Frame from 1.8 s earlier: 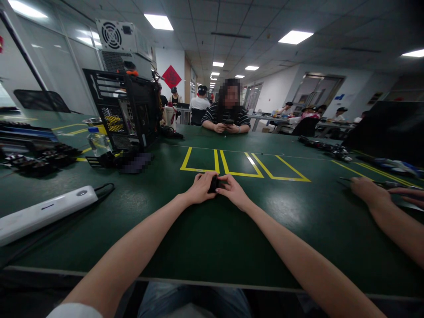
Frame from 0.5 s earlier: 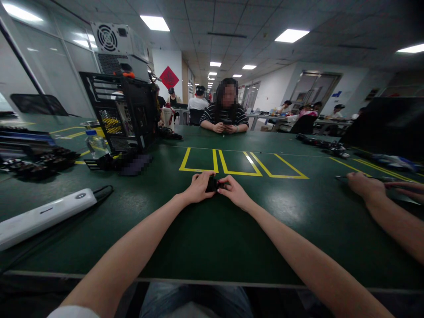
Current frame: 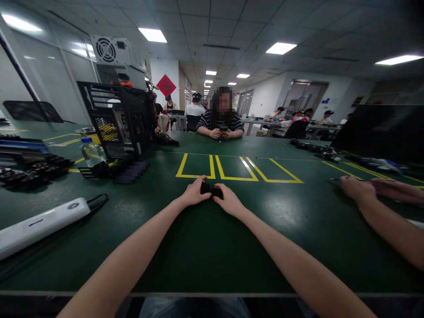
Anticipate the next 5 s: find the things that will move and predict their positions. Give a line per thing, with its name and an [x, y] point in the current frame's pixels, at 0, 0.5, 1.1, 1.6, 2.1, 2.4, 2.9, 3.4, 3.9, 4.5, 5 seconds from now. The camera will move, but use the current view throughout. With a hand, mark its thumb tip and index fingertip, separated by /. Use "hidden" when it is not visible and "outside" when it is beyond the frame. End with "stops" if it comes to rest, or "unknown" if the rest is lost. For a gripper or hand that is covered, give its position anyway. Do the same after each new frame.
black computer mouse body: [205, 187] [214, 188] [224, 202] [94, 238] [76, 238] [182, 193] [215, 188] stops
left hand: [211, 195]/[209, 177] [216, 197]/[220, 178] [232, 212]/[233, 200] [105, 241]/[114, 221] [86, 241]/[93, 222] [187, 202]/[188, 190] [219, 196]/[222, 180] [216, 198]/[217, 180] stops
right hand: [214, 198]/[215, 186] [218, 199]/[219, 184] [229, 204]/[223, 189] [226, 194]/[223, 193] [225, 197]/[222, 196] [218, 195]/[216, 194] [218, 189]/[216, 181] [218, 192]/[216, 184] [216, 189]/[214, 184] stops

